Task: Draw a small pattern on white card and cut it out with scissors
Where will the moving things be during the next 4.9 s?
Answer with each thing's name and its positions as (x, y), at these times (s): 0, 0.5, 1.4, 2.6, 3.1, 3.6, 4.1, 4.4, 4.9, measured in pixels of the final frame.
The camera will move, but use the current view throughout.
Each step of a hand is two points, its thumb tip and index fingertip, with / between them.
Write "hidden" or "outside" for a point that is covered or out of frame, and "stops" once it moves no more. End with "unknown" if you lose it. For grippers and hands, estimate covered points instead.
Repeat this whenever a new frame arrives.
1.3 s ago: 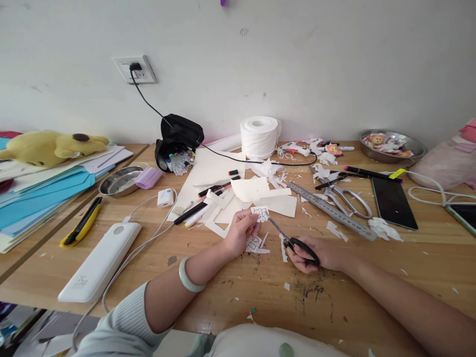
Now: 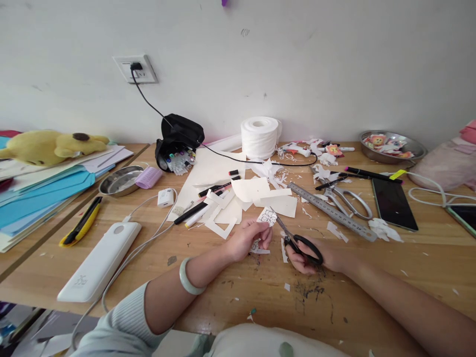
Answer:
left hand: (270, 222)/(262, 240) (272, 225)/(261, 242) (264, 217)/(254, 235) (262, 219)/(253, 235) (265, 221)/(254, 237) (269, 223)/(259, 240) (269, 226)/(257, 241) (266, 229)/(251, 242) (263, 228)/(247, 239)

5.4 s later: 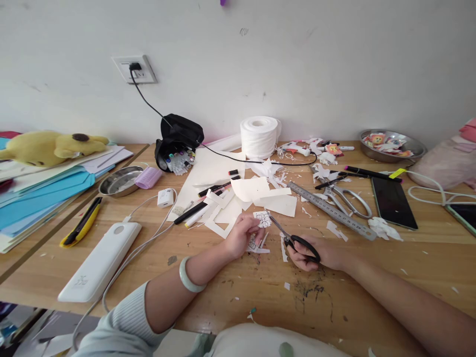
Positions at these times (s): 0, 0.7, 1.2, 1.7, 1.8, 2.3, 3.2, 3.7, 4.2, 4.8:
left hand: (260, 221)/(247, 234) (271, 221)/(263, 238) (272, 222)/(267, 240) (275, 222)/(270, 242) (275, 222)/(270, 242) (276, 221)/(275, 239) (274, 221)/(274, 239) (271, 220)/(273, 237) (269, 221)/(266, 237) (265, 225)/(254, 240)

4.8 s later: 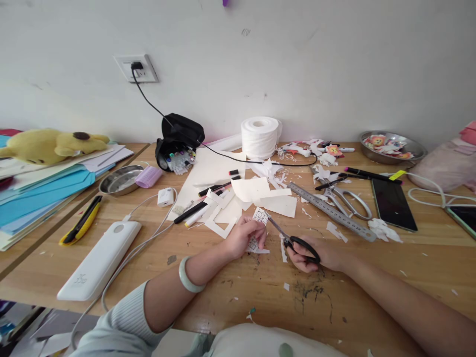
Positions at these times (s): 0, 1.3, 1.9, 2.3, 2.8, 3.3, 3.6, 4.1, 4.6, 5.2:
left hand: (265, 225)/(253, 240) (264, 221)/(250, 236) (265, 222)/(254, 237) (264, 222)/(254, 237) (262, 220)/(251, 235) (261, 218)/(251, 235) (259, 215)/(252, 232) (267, 222)/(259, 241) stops

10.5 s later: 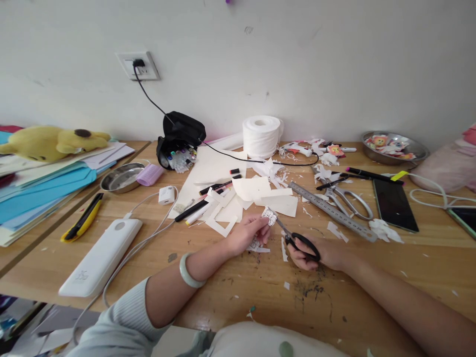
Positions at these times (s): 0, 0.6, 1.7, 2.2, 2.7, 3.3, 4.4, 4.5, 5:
right hand: (295, 240)/(302, 257) (291, 241)/(303, 255) (292, 243)/(305, 254) (293, 245)/(306, 257) (292, 245)/(305, 256) (292, 243)/(303, 255) (289, 249)/(303, 259) stops

